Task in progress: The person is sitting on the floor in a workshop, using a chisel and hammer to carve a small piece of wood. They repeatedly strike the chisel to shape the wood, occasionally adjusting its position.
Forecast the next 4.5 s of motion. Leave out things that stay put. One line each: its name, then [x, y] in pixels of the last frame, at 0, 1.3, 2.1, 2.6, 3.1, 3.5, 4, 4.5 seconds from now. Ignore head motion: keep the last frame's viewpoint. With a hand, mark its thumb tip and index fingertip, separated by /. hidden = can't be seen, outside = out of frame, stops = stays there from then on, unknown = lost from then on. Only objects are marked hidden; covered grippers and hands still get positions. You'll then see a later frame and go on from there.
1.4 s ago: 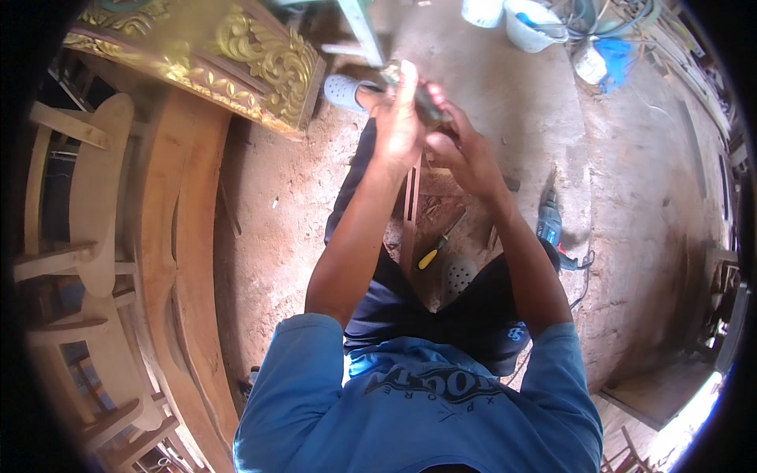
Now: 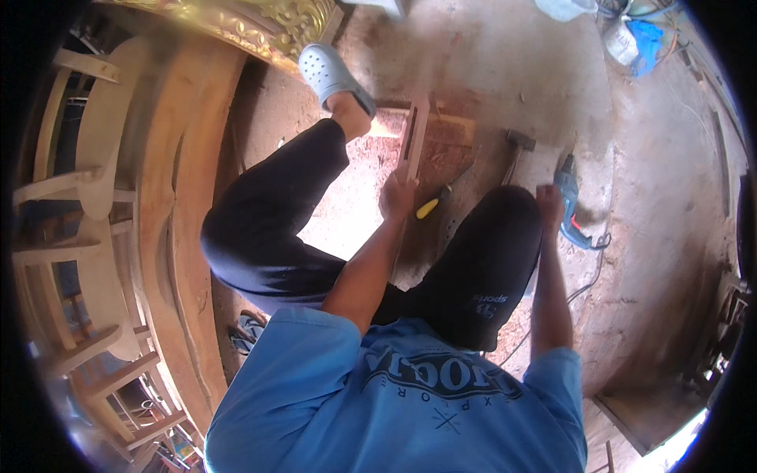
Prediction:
wooden plank with mortise slot: [406, 183] [434, 185] [388, 212] [392, 195] [392, 200] [398, 194] [409, 182] [409, 175]
left hand: [417, 181]/[400, 172] [412, 184]/[412, 205] [383, 212]/[398, 220] [404, 198]/[392, 184] [403, 196]/[390, 184] [405, 197]/[394, 185] [415, 189]/[400, 193] [416, 182]/[402, 186]
right hand: [542, 185]/[543, 187] [446, 149]/[446, 156] [397, 174]/[406, 174] [403, 178]/[411, 183] [444, 167]/[450, 167] [419, 178]/[431, 175] [456, 159]/[473, 148] [518, 292]/[517, 289]

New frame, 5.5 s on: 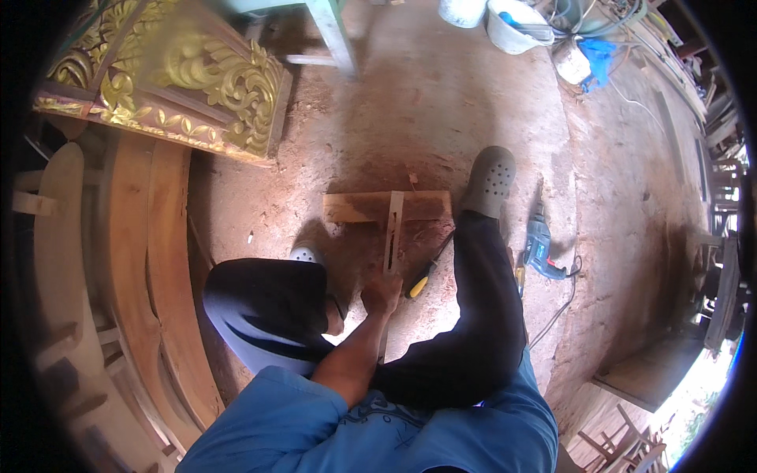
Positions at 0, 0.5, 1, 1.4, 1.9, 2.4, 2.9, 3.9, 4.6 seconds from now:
wide chisel with yellow-green handle: [519, 277] [519, 277] [519, 277] [519, 277] [519, 277] [519, 281] [521, 309] [362, 271] [353, 218]
heavy hammer with wooden handle: hidden hidden [514, 230] [499, 278] [478, 330] hidden hidden hidden hidden
left hand: [399, 274]/[383, 262] [398, 267]/[387, 268] [403, 263]/[388, 259] [402, 265]/[387, 261] [397, 263]/[385, 252] [398, 271]/[385, 258] [397, 261]/[386, 252] [382, 220]/[386, 220] [373, 218]/[364, 198]
right hand: [491, 247]/[504, 248] [500, 260]/[509, 261] [515, 253]/[517, 257] [474, 352]/[485, 344] [460, 342]/[468, 340] [510, 294]/[526, 284] [512, 316]/[522, 312] [438, 277]/[442, 257] [469, 325]/[464, 330]

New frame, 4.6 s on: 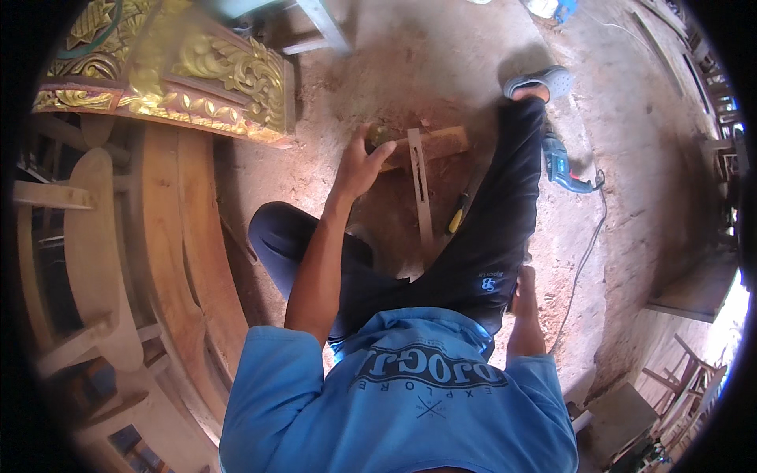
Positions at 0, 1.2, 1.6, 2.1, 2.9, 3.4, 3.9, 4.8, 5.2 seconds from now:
wide chisel with yellow-green handle: [377, 140] [388, 129] [382, 139] [394, 135] stops
heavy hammer with wooden handle: hidden [435, 225] [435, 225] [433, 225] [435, 225] [434, 225] [434, 224] [471, 157] [449, 66]
left hand: [395, 139]/[383, 131] [388, 112]/[384, 117] [386, 123]/[379, 128] [401, 121]/[393, 123] [407, 122]/[399, 125] [403, 121]/[397, 126] [402, 121]/[396, 125] [416, 125]/[409, 131] [422, 123]/[414, 128]
right hand: [514, 259]/[511, 267] [435, 251]/[448, 240] [434, 251]/[447, 242] [434, 251]/[449, 241] [435, 250]/[448, 242] [435, 250]/[449, 242] [434, 249]/[449, 241] [465, 201]/[475, 180] [464, 133]/[477, 99]

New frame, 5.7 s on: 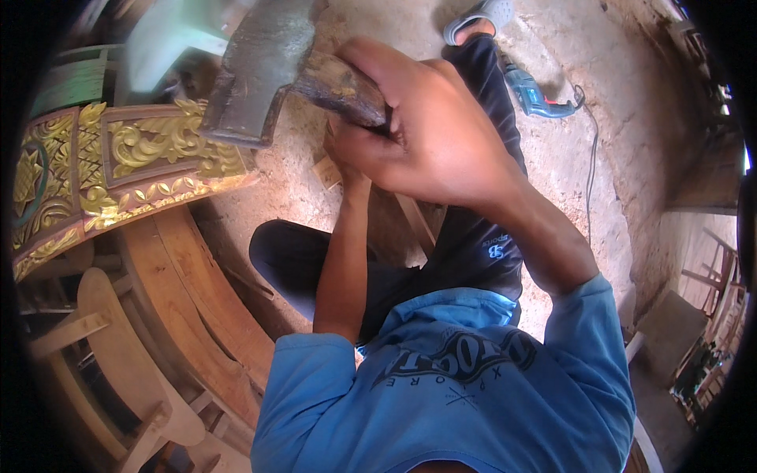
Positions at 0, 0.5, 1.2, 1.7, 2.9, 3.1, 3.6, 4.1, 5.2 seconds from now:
heavy hammer with wooden handle: [266, 71] [299, 91] [209, 16] [296, 82] [443, 149] [442, 153] [403, 124] [290, 87] [251, 41]
left hand: [358, 111]/[357, 109] [371, 120]/[368, 109] [372, 118]/[367, 105] [370, 122]/[364, 108] [355, 108]/[347, 115] [352, 105]/[345, 112] [357, 118]/[356, 118] [367, 125]/[360, 114] [377, 127]/[371, 118]
right hand: [352, 128]/[349, 79] [370, 133]/[370, 103] [329, 90]/[340, 46] [334, 129]/[341, 83] [455, 192]/[458, 172] [455, 195]/[460, 173] [427, 173]/[432, 150] [366, 139]/[365, 108] [344, 109]/[351, 68]

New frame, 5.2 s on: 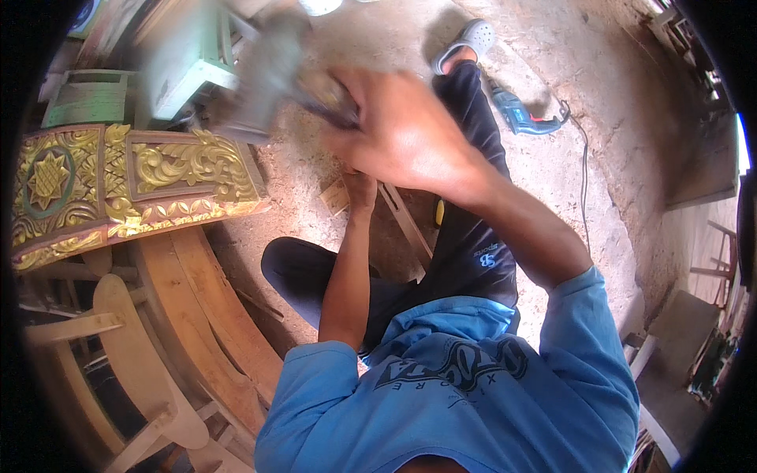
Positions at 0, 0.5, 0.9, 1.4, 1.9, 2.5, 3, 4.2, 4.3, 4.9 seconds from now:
wide chisel with yellow-green handle: hidden hidden hidden [345, 125] [349, 147] [346, 144] [333, 164] [347, 171] [349, 170] [356, 175]
heavy hammer with wooden handle: [266, 83] [293, 94] [358, 153] [494, 222] [468, 215] [460, 222] [466, 221] [461, 224] [460, 225] [417, 166]
left hand: [375, 154]/[369, 147] [375, 152]/[372, 148] [375, 161]/[372, 158] [352, 103]/[351, 113] [363, 133]/[360, 145] [355, 131]/[351, 142] [331, 142]/[328, 152] [350, 149]/[347, 158] [353, 149]/[351, 158] [364, 158]/[362, 162]
right hand: [336, 133]/[340, 102] [350, 143]/[342, 97] [390, 175]/[399, 157] [494, 249]/[498, 240] [476, 244]/[480, 231] [468, 254]/[474, 244] [472, 252]/[477, 242] [470, 253]/[475, 244] [470, 254]/[476, 245] [434, 203]/[438, 186]

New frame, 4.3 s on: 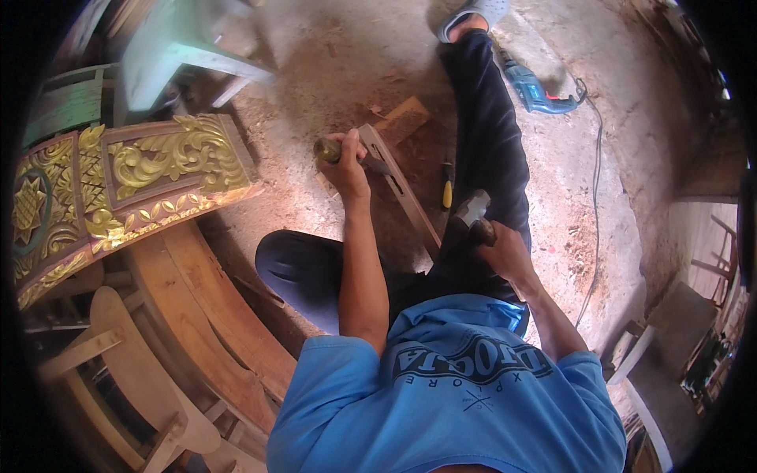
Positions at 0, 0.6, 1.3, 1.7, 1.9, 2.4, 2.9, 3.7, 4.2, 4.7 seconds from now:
wide chisel with yellow-green handle: [348, 155] [356, 160] [360, 157] [363, 155] [364, 155] [364, 152] [347, 122] [342, 179] [353, 171] [352, 170]
heavy hammer with wooden handle: [471, 213] [429, 155] [276, 140] [361, 143] [330, 123] [342, 124] [427, 165] [474, 205] stops
left hand: [352, 131]/[349, 141] [365, 141]/[363, 145] [378, 147]/[358, 130] [381, 142]/[363, 127] [384, 142]/[366, 127] [386, 143]/[365, 127] [366, 106]/[361, 116] [337, 159]/[334, 165] [357, 151]/[352, 157] [360, 148]/[356, 156]
right hand: [482, 244]/[487, 234] [449, 199]/[453, 179] [361, 170]/[353, 139] [387, 163]/[377, 123] [388, 161]/[392, 139] [391, 155]/[393, 128] [450, 200]/[456, 183] [482, 239]/[490, 227] stops

